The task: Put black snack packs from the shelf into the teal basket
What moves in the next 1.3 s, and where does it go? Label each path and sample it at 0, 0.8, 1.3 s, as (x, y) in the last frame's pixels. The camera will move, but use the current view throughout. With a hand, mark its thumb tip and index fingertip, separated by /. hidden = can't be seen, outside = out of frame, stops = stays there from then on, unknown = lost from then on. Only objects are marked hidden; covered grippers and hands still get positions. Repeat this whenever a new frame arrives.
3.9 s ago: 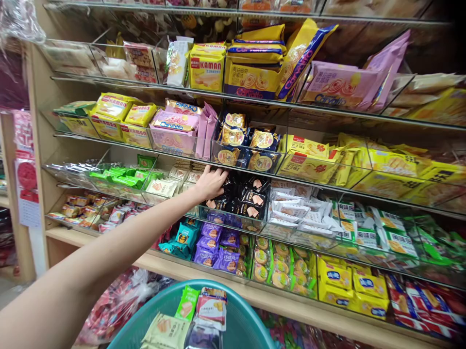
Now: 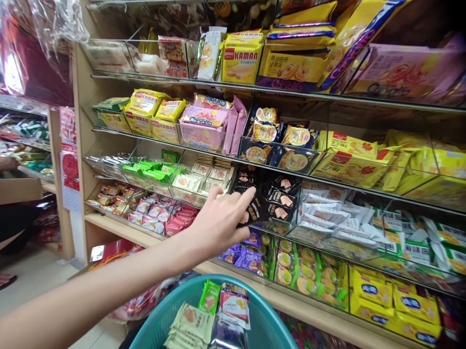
small bunch of black snack packs: (251, 210) (250, 312) (245, 329)
left hand: (243, 224)/(255, 192) (239, 338)/(251, 273) outside/(247, 295)

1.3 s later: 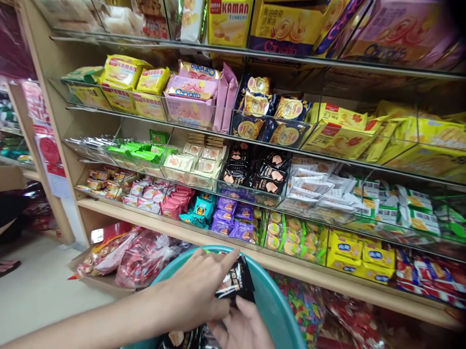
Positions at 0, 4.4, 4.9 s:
small bunch of black snack packs: (237, 281) (186, 324) (185, 328)
left hand: (221, 301)/(238, 256) (162, 337)/(198, 306) (169, 339)/(197, 306)

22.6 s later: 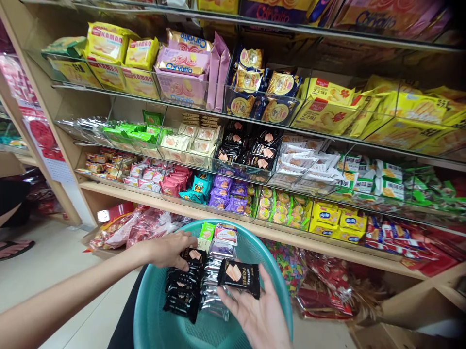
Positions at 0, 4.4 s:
right hand: (257, 263)/(237, 265) (238, 302)/(224, 295)

